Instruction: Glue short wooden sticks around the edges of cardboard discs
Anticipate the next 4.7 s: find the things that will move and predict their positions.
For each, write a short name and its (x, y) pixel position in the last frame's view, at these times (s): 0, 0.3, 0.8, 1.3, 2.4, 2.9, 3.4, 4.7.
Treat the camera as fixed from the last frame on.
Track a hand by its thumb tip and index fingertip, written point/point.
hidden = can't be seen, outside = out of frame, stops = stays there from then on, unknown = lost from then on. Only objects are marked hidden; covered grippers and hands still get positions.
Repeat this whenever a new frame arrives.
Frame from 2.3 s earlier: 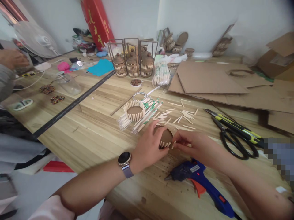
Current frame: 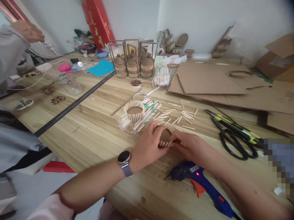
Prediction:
blue hot glue gun: (196, 174) (196, 174) (196, 174) (196, 174) (196, 173) hidden hidden (204, 157)
right hand: (173, 142)/(172, 146) (173, 143)/(172, 147) (173, 142)/(172, 147) (174, 142)/(173, 147) (205, 183)/(208, 184) unknown

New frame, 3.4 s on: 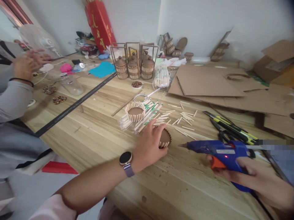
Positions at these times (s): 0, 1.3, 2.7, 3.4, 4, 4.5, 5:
blue hot glue gun: hidden (203, 158) (202, 159) (202, 159) (209, 156) (197, 174) (197, 174)

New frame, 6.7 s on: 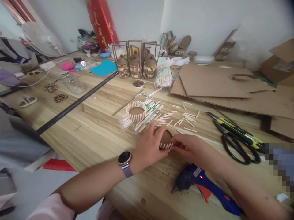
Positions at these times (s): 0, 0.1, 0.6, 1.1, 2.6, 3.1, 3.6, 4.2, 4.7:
blue hot glue gun: (199, 177) (199, 177) (199, 177) (199, 177) (199, 177) (204, 167) (212, 154) (208, 161) (206, 161)
left hand: (166, 148)/(168, 127) (166, 148)/(168, 128) (166, 148)/(169, 128) (166, 149)/(169, 129) (169, 154)/(169, 127) (166, 149)/(168, 126) stops
right hand: (172, 145)/(172, 150) (172, 145)/(172, 150) (170, 144)/(168, 150) (170, 144)/(169, 150) (218, 193)/(210, 183) (216, 178)/(206, 165) (201, 159)/(200, 163) (195, 164)/(192, 161) (194, 165)/(192, 161)

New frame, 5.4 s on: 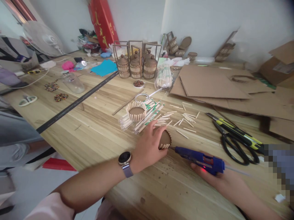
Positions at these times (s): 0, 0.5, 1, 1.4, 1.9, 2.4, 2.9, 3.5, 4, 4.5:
blue hot glue gun: (204, 161) (203, 161) (203, 162) (203, 163) (203, 163) (208, 169) (195, 185) (191, 178) stops
short wooden stick: (182, 134) (182, 134) (182, 134) (182, 134) (182, 134) (182, 134) (182, 134) (182, 134) (181, 134) (176, 145)
right hand: (192, 165)/(191, 159) (191, 164)/(190, 159) (191, 164)/(190, 158) (191, 164)/(189, 159) (191, 164)/(189, 161) (199, 169)/(202, 180) (189, 184)/(204, 203) (192, 146)/(195, 150) (184, 135)/(180, 133) (178, 143)/(176, 147)

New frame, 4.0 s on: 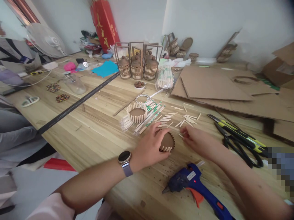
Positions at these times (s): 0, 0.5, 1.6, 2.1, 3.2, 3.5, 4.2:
blue hot glue gun: (192, 181) (192, 181) (192, 181) (192, 181) (201, 176) (204, 175) (215, 164)
short wooden stick: (182, 136) (177, 147) (173, 150) (173, 149) hidden hidden hidden
right hand: (186, 137)/(181, 135) (179, 146)/(177, 149) (173, 149)/(170, 154) (173, 148)/(171, 153) unknown

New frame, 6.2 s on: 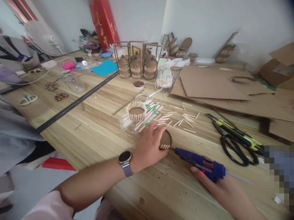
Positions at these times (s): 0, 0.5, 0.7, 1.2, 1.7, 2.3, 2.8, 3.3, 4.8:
blue hot glue gun: (204, 165) (204, 165) (205, 167) (207, 168) (205, 168) (196, 177) (191, 180) stops
short wooden stick: (189, 131) (189, 131) (189, 131) (189, 131) (189, 131) (189, 131) (189, 131) (188, 131) (167, 145)
right hand: (192, 168)/(190, 163) (192, 166)/(191, 164) (192, 169)/(191, 165) (195, 169)/(192, 165) (192, 169)/(193, 168) (192, 178)/(203, 198) (194, 137)/(194, 138) (189, 132)/(185, 132) (169, 145)/(170, 151)

